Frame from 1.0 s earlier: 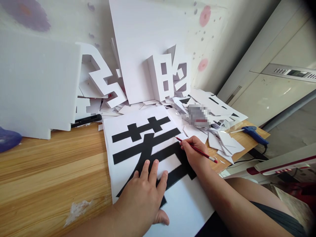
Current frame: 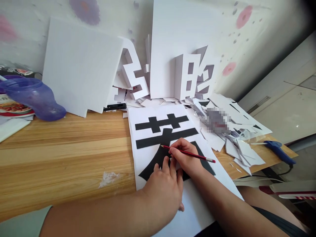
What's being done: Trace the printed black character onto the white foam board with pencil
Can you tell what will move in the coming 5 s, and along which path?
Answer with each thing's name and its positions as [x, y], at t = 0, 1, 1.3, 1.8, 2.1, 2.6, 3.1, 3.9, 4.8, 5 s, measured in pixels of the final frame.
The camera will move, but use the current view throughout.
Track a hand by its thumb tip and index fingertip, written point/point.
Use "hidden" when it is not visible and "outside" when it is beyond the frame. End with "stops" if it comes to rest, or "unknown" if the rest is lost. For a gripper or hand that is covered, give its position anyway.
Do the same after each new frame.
red pencil: [188, 153] [187, 160] [188, 163] [187, 170] [185, 173] [181, 177] [176, 178] [174, 178] [176, 177] [178, 175]
left hand: [186, 208]/[180, 169] [185, 209]/[186, 181] [184, 200]/[186, 183] [184, 202]/[184, 185] [190, 227]/[185, 187] outside/[187, 193] outside/[188, 192] outside/[189, 192] outside/[188, 193] [193, 228]/[188, 193]
right hand: [171, 148]/[173, 150] [170, 155]/[170, 159] [168, 157]/[169, 162] [165, 164]/[166, 170] [165, 169]/[165, 173] [161, 176]/[161, 180] [159, 180]/[161, 185] [156, 184]/[157, 186] [159, 181]/[159, 184] [161, 181]/[162, 183]

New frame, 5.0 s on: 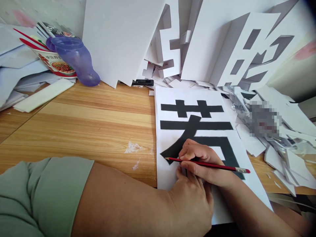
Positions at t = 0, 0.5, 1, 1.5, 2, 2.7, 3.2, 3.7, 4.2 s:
red pencil: [207, 165] [212, 164] [214, 162] [219, 174] [221, 174] [228, 170] [228, 163] [229, 162] [227, 164]
left hand: [208, 217]/[207, 185] [207, 215]/[210, 185] [206, 220]/[210, 185] [205, 228]/[203, 190] [207, 228]/[208, 190] [209, 229]/[208, 184] [199, 192]/[204, 180] [186, 158]/[176, 163] [172, 144]/[185, 151]
right hand: [185, 164]/[186, 167] [188, 164]/[193, 171] [191, 163]/[196, 169] [191, 170]/[195, 176] [191, 168]/[195, 175] [199, 160]/[202, 168] [201, 154]/[204, 162] [204, 153]/[210, 159] [202, 155]/[208, 161]

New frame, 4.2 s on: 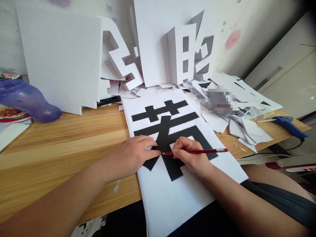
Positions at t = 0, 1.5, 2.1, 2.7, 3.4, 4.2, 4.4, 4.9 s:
red pencil: [195, 152] [206, 170] [209, 171] [211, 172] [234, 216] [239, 194] [236, 179] [226, 160]
left hand: [147, 152]/[162, 154] [154, 165]/[165, 167] [153, 164]/[167, 171] [161, 179]/[170, 177] [157, 182]/[171, 182] [154, 180]/[169, 182] [166, 184]/[179, 173] [175, 194]/[182, 171]
right hand: [175, 151]/[180, 156] [183, 168]/[186, 174] [187, 173]/[193, 181] [187, 174]/[195, 182] [197, 193]/[199, 202] [205, 179]/[209, 189] [210, 170]/[214, 177] [204, 152]/[201, 156]

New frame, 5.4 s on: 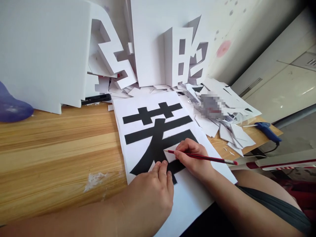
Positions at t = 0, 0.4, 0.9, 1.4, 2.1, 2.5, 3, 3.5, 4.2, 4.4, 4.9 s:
red pencil: [201, 157] [204, 160] [208, 159] [218, 179] [224, 180] [227, 173] [234, 165] [233, 155] [225, 152] [227, 152] [233, 152]
left hand: [166, 198]/[170, 174] [165, 195]/[171, 173] [163, 193]/[170, 174] [170, 195]/[171, 174] [171, 195]/[171, 174] [169, 195]/[170, 176] [168, 193]/[170, 175] [169, 204]/[170, 177] [163, 203]/[170, 177] [168, 206]/[170, 178] [169, 208]/[170, 178]
right hand: [174, 151]/[180, 156] [176, 155]/[182, 162] [180, 159]/[187, 165] [184, 167]/[188, 175] [191, 163]/[194, 172] [195, 160]/[197, 166] [205, 153]/[209, 161] [205, 147]/[210, 152] [199, 143]/[202, 148] [201, 145]/[209, 150] [206, 146]/[211, 152]

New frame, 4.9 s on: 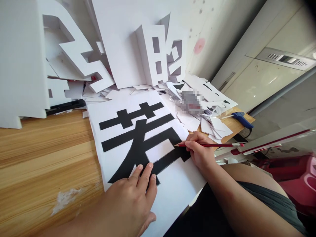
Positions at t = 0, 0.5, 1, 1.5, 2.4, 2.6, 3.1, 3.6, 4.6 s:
red pencil: [209, 145] [181, 164] [183, 164] [194, 155] [205, 140] [203, 140] [202, 136] [172, 149] [191, 105]
left hand: [152, 212]/[155, 180] [157, 218]/[156, 178] [155, 213]/[155, 176] [156, 215]/[156, 179] [157, 198]/[159, 172] [155, 198]/[160, 158] [169, 173]/[162, 144] [167, 175]/[162, 145] [166, 175]/[162, 144]
right hand: [186, 142]/[191, 147] [156, 158]/[158, 161] [158, 155]/[160, 160] [171, 147]/[172, 150] [187, 132]/[190, 140] [186, 132]/[189, 140] [186, 132]/[189, 139] [165, 138]/[156, 135] [173, 109]/[177, 109]

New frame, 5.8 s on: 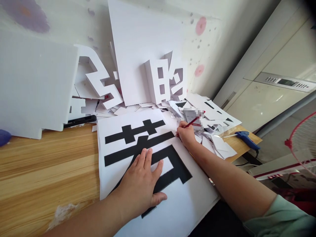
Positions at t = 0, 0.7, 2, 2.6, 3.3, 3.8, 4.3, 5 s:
red pencil: [191, 123] [169, 150] [178, 145] [188, 141] [172, 137] [169, 140] [169, 143] [161, 134]
left hand: [164, 196]/[162, 162] [167, 199]/[163, 162] [169, 197]/[162, 162] [165, 198]/[162, 162] [165, 199]/[162, 163] [169, 198]/[162, 162] stops
right hand: [178, 131]/[182, 131] [156, 147]/[156, 147] [167, 141]/[167, 143] [177, 136]/[178, 138] [159, 137]/[162, 139] [156, 139]/[157, 141] [156, 142]/[158, 145] [147, 134]/[150, 137]

